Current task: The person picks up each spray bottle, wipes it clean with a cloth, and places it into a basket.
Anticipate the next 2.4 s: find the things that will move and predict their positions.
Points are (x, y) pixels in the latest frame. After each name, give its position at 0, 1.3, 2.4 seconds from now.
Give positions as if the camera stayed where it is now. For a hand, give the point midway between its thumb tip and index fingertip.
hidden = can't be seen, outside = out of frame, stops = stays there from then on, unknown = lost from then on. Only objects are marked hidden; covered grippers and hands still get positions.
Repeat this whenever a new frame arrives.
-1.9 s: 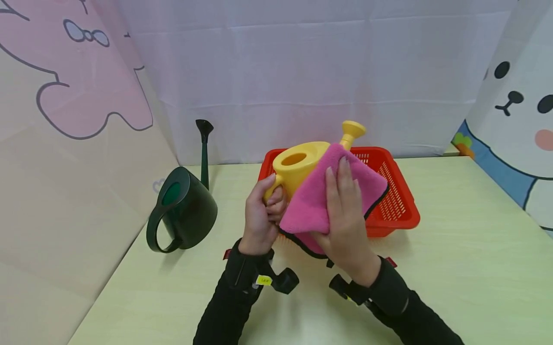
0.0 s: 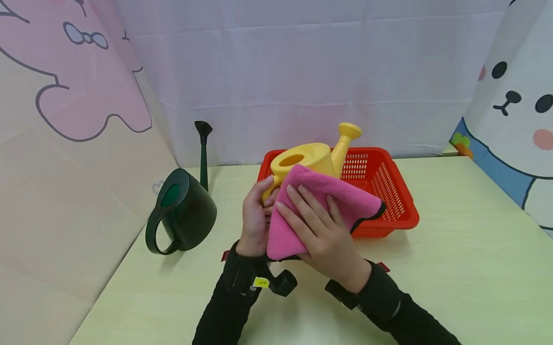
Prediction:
yellow watering can: (307, 160) (298, 181) (295, 181)
pink cloth with black edging: (315, 207) (333, 196) (334, 199)
right hand: (281, 224) (319, 192) (318, 199)

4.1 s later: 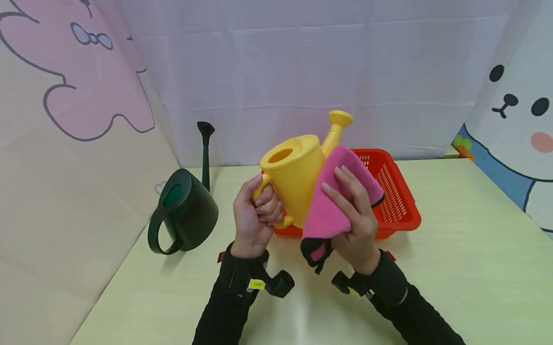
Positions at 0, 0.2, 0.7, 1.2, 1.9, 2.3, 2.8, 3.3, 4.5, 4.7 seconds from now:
yellow watering can: (296, 179) (297, 180) (295, 177) (297, 165) (297, 179) (294, 178) (295, 170) (291, 177) (292, 170) (291, 169)
pink cloth with black edging: (336, 200) (340, 202) (333, 201) (321, 210) (341, 201) (336, 204) (319, 214) (333, 204) (316, 214) (319, 212)
right hand: (318, 199) (333, 187) (307, 208) (282, 230) (337, 186) (316, 208) (282, 237) (315, 214) (278, 235) (281, 235)

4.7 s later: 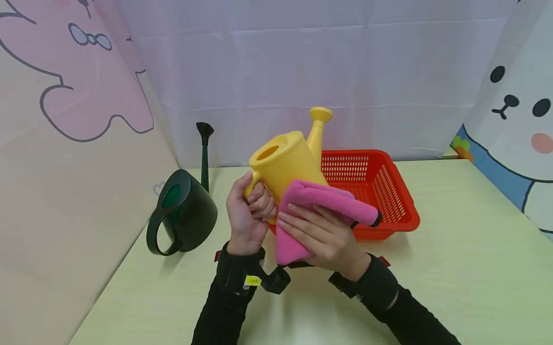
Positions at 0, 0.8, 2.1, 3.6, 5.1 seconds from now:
pink cloth with black edging: (318, 214) (337, 206) (326, 212) (321, 217) (333, 206)
right hand: (279, 237) (332, 186) (292, 237) (279, 245) (301, 220)

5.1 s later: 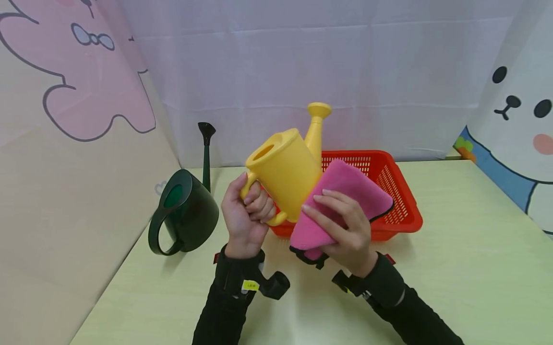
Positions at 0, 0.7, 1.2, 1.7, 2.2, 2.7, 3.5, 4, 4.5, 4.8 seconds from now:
yellow watering can: (288, 174) (288, 174) (290, 176) (288, 175) (294, 175) (299, 181) (296, 180) (289, 171) (291, 176) (297, 182)
pink cloth with black edging: (335, 206) (333, 208) (339, 207) (330, 212) (327, 217) (343, 207) (340, 207) (322, 213) (326, 205) (343, 202)
left hand: (245, 189) (243, 189) (243, 191) (248, 191) (255, 193) (258, 194) (255, 194) (254, 192) (256, 194) (258, 195)
right hand: (303, 220) (307, 219) (336, 188) (301, 225) (297, 236) (329, 208) (336, 200) (300, 231) (312, 214) (340, 185)

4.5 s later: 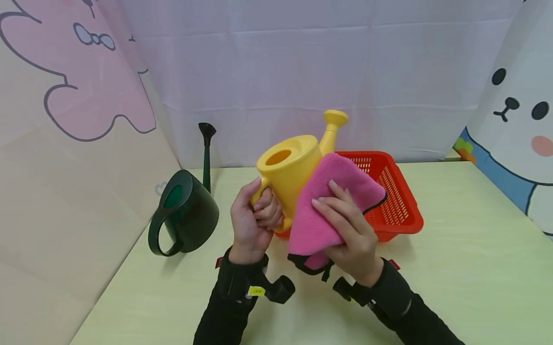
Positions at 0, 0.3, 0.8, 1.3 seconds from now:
pink cloth with black edging: (327, 206) (344, 203) (338, 202) (336, 200)
left hand: (257, 194) (258, 196) (264, 194) (271, 195)
right hand: (313, 215) (342, 185) (319, 209) (312, 214)

